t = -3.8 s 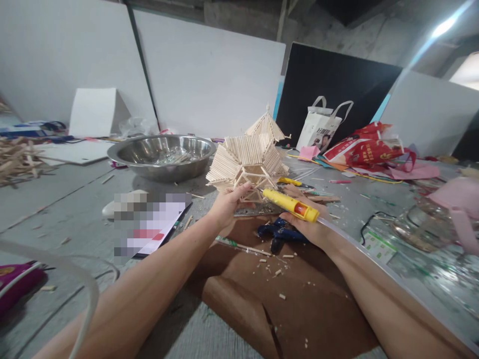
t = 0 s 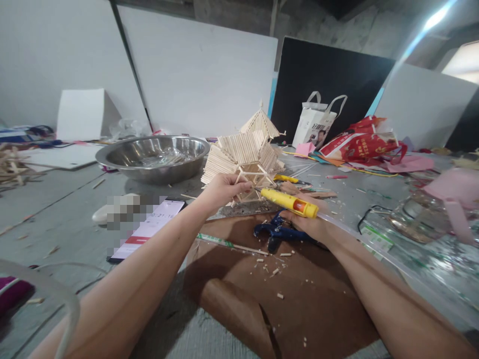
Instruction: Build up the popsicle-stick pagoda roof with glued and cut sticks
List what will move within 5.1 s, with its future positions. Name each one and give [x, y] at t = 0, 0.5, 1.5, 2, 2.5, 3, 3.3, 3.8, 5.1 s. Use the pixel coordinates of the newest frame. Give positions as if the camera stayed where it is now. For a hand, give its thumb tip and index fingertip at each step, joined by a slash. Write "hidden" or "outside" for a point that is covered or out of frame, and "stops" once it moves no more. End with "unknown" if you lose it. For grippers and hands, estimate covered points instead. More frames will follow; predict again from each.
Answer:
yellow hot glue gun: [291, 202] [291, 203] [290, 205] [295, 202] [289, 205] [328, 183] [315, 200] hidden [316, 203]

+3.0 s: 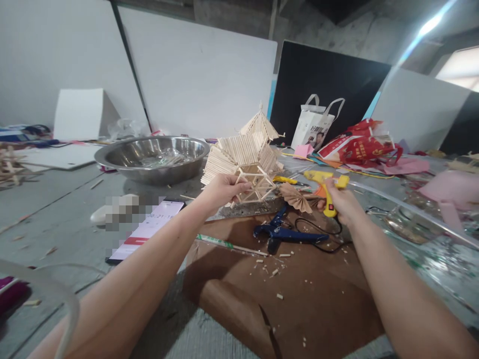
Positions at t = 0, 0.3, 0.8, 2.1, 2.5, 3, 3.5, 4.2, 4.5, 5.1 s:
yellow hot glue gun: [326, 184] [314, 201] hidden [315, 205] stops
right hand: [326, 178]/[318, 191] [315, 192]/[316, 207] [293, 191]/[290, 188] [261, 194]/[263, 192] [260, 193]/[262, 192] [261, 194]/[259, 193] [261, 193]/[260, 194] [261, 188]/[266, 202] stops

